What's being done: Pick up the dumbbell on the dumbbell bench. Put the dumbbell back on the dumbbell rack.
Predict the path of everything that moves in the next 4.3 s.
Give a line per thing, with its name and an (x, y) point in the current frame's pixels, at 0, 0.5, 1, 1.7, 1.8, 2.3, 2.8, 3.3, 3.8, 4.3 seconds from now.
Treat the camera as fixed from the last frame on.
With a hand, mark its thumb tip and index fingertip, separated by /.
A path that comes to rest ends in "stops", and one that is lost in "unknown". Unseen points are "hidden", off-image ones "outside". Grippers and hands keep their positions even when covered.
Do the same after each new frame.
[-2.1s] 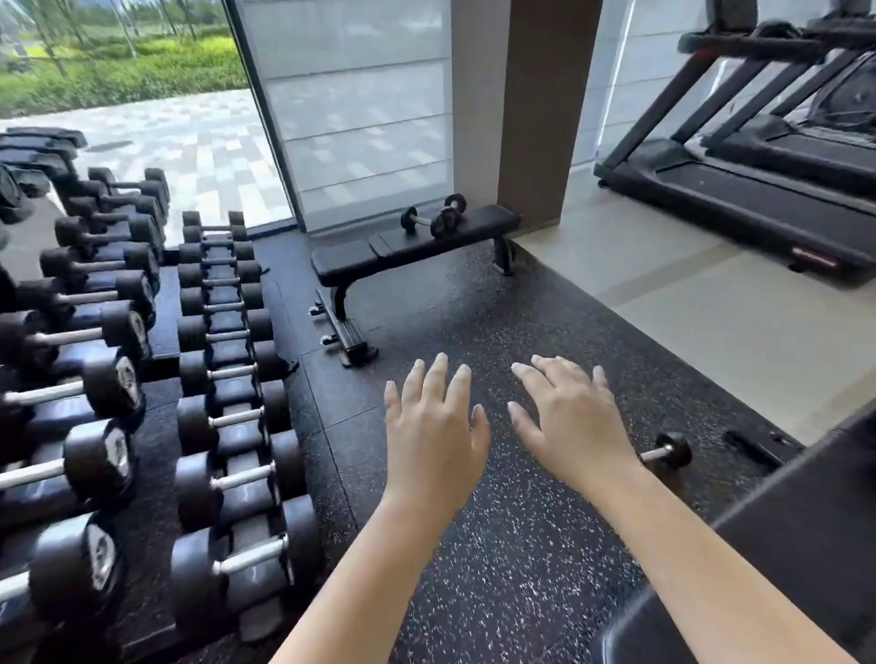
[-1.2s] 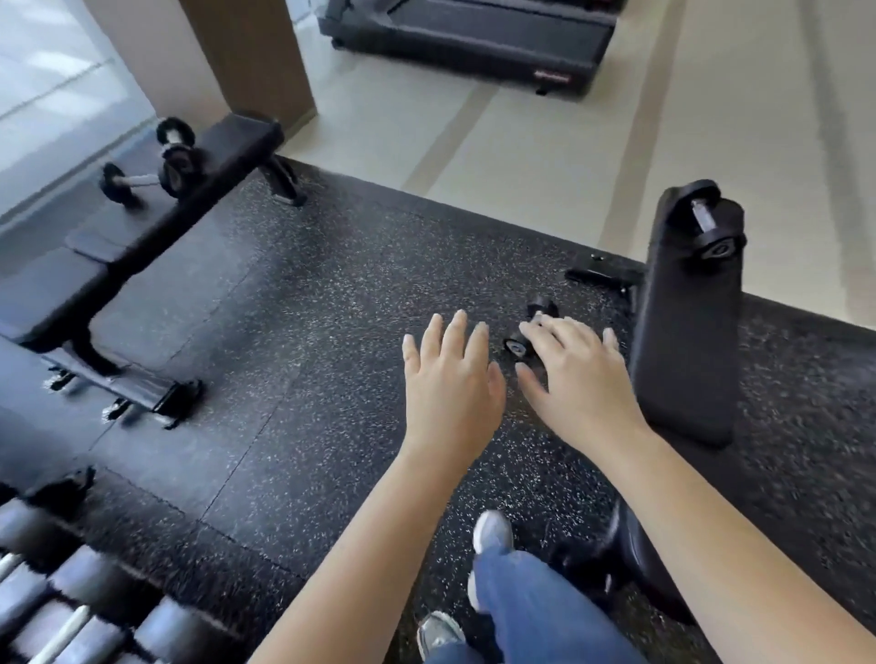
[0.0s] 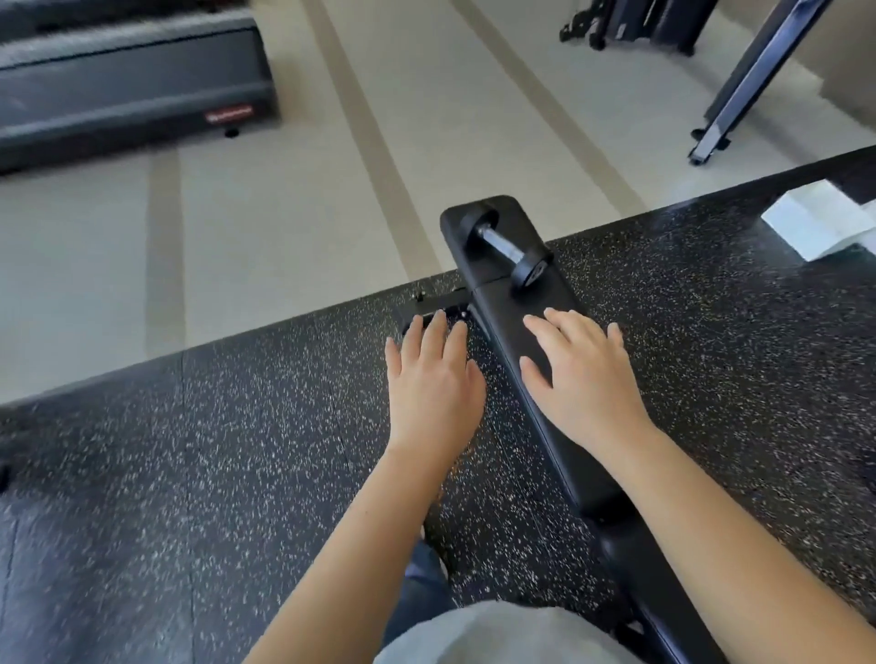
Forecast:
black dumbbell with chrome handle: (502, 245) (502, 245) (502, 245) (502, 245) (502, 245) (506, 247) (506, 246) (505, 246) (487, 251) (453, 178)
left hand: (468, 358)/(455, 318) (445, 234)/(443, 205) (489, 162)/(492, 141) (477, 222)/(481, 209) (476, 228)/(479, 215) (483, 230)/(487, 210) (487, 226)/(492, 206) (486, 226)/(490, 208) (478, 220)/(487, 203) (451, 141)/(461, 112)
right hand: (527, 358)/(531, 318) (492, 236)/(501, 212) (533, 180)/(540, 160) (494, 237)/(502, 228) (494, 241)/(502, 232) (490, 242)/(496, 232) (497, 249)/(493, 231) (496, 250)/(492, 230) (478, 250)/(481, 232) (444, 175)/(446, 144)

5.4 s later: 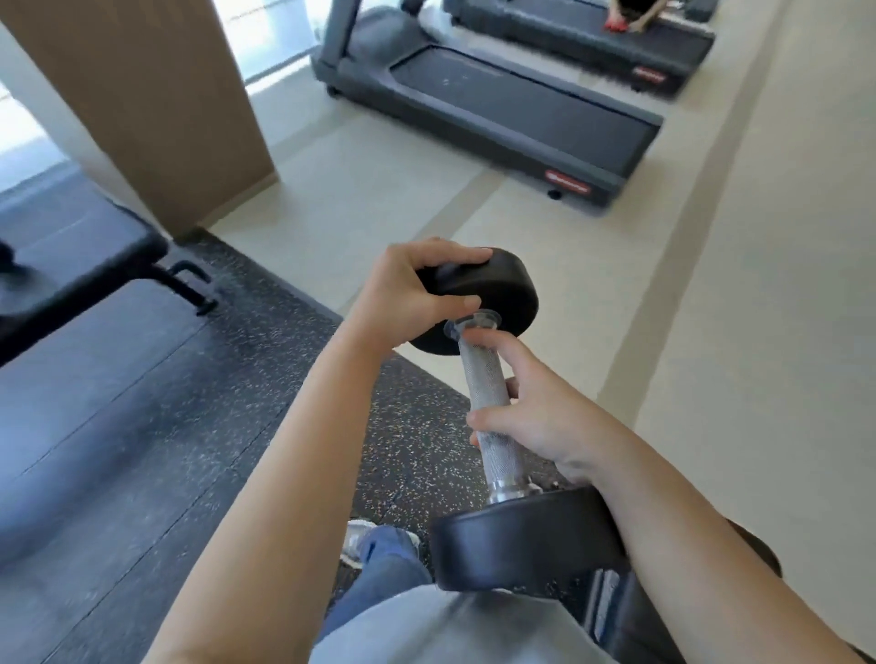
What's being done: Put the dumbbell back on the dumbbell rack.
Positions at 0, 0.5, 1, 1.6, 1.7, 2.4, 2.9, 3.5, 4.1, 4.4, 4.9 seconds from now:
black dumbbell with chrome handle: (491, 413) (212, 292) (32, 241) outside outside outside outside outside outside outside outside
left hand: (474, 307)/(488, 248) (194, 221)/(181, 169) outside outside outside outside outside outside outside outside outside
right hand: (461, 414)/(452, 328) (212, 313)/(178, 247) (44, 273)/outside outside outside outside (17, 51)/outside outside outside outside outside

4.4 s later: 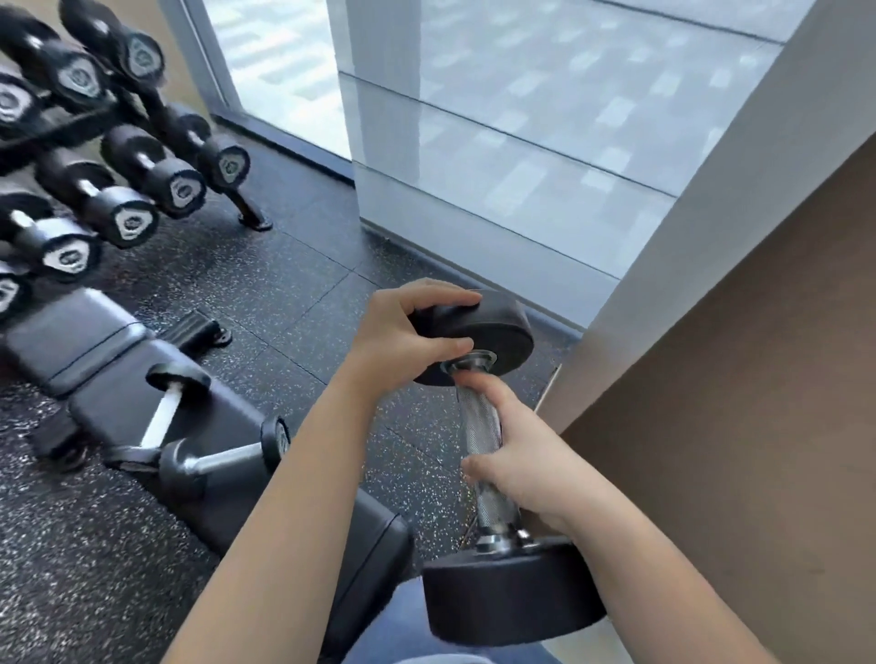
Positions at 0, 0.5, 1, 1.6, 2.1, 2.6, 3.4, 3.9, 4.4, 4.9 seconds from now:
black dumbbell with chrome handle: (485, 449) (446, 340) (336, 175) (285, 72) (238, 41) (117, 28) outside outside outside outside
left hand: (468, 344)/(478, 292) (418, 261)/(418, 213) (306, 123)/(299, 86) (250, 35)/(236, 3) (197, 5)/outside outside outside outside outside outside
right hand: (466, 461)/(444, 365) (432, 350)/(400, 278) (327, 182)/(296, 136) (283, 82)/(245, 50) (234, 50)/(197, 28) (118, 38)/(75, 16) outside outside outside outside

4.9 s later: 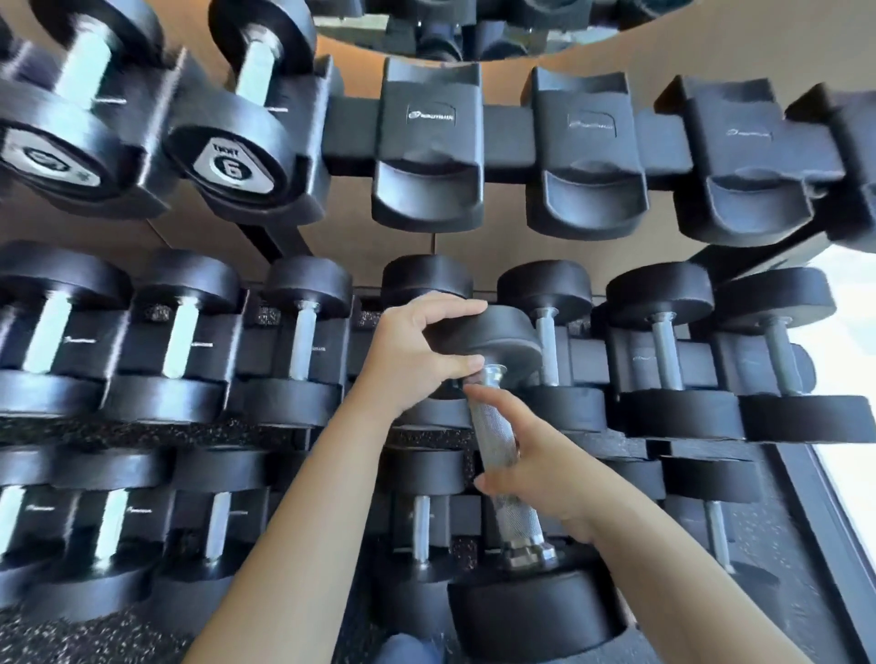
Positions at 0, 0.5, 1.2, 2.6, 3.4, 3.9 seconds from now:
black dumbbell with chrome handle: (504, 461) (431, 287) (443, 133) (428, 81) (431, 82) (434, 87)
left hand: (483, 363)/(490, 305) (419, 193)/(422, 128) (432, 44)/outside (403, 106)/(410, 73) (415, 154)/(409, 98) (434, 142)/(428, 93)
right hand: (476, 475)/(455, 383) (416, 302)/(389, 219) (437, 136)/(418, 67) (426, 101)/(415, 79) (439, 145)/(441, 99) (460, 158)/(460, 120)

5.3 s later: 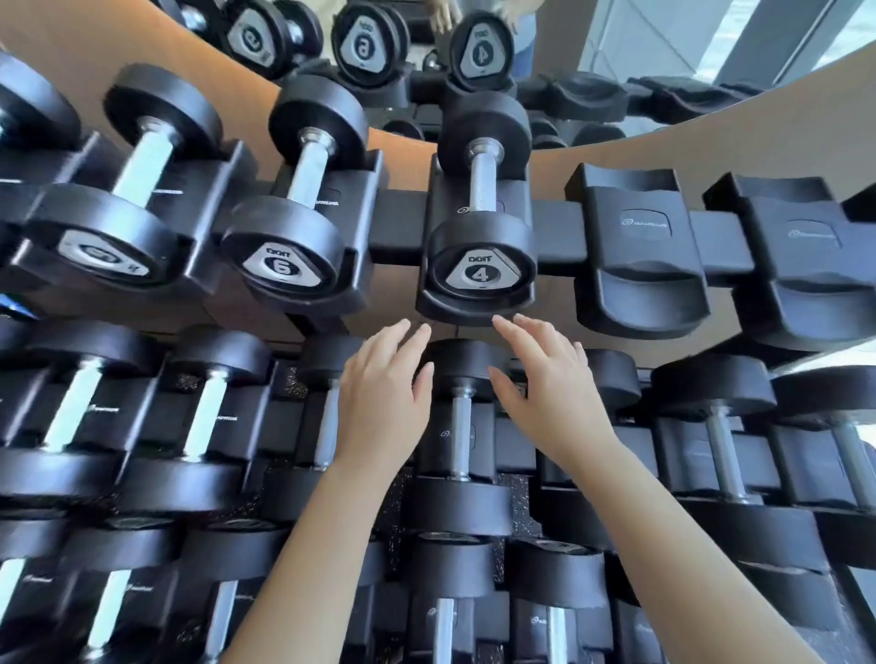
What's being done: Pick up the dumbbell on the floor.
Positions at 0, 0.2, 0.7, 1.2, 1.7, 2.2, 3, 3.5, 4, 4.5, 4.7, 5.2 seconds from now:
left hand: (424, 367)/(422, 330) (419, 439)/(411, 399) outside outside unknown
right hand: (495, 370)/(499, 315) (481, 423)/(479, 364) outside/(460, 608) outside unknown

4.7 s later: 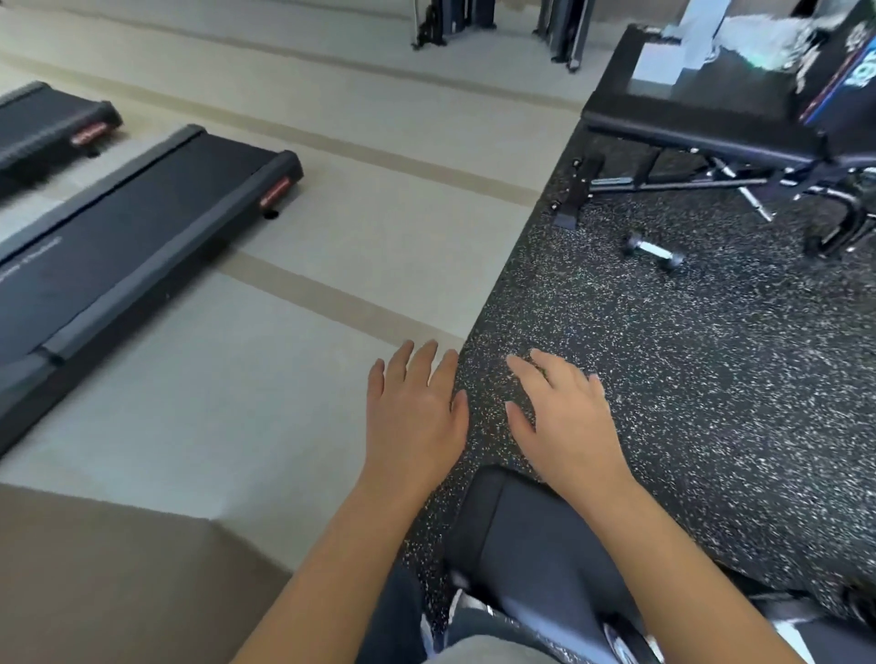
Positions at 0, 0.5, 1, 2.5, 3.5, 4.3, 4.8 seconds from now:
left hand: (455, 398)/(445, 358) (429, 253)/(432, 227) (424, 158)/(431, 135) (724, 44)/(732, 33) (736, 109)/(738, 99) (655, 224)/(661, 215) (638, 243)/(643, 229)
right hand: (510, 399)/(512, 353) (468, 249)/(485, 218) (446, 153)/(466, 132) (767, 34)/(785, 22) (763, 114)/(766, 105) (666, 228)/(668, 217) (649, 249)/(648, 238)

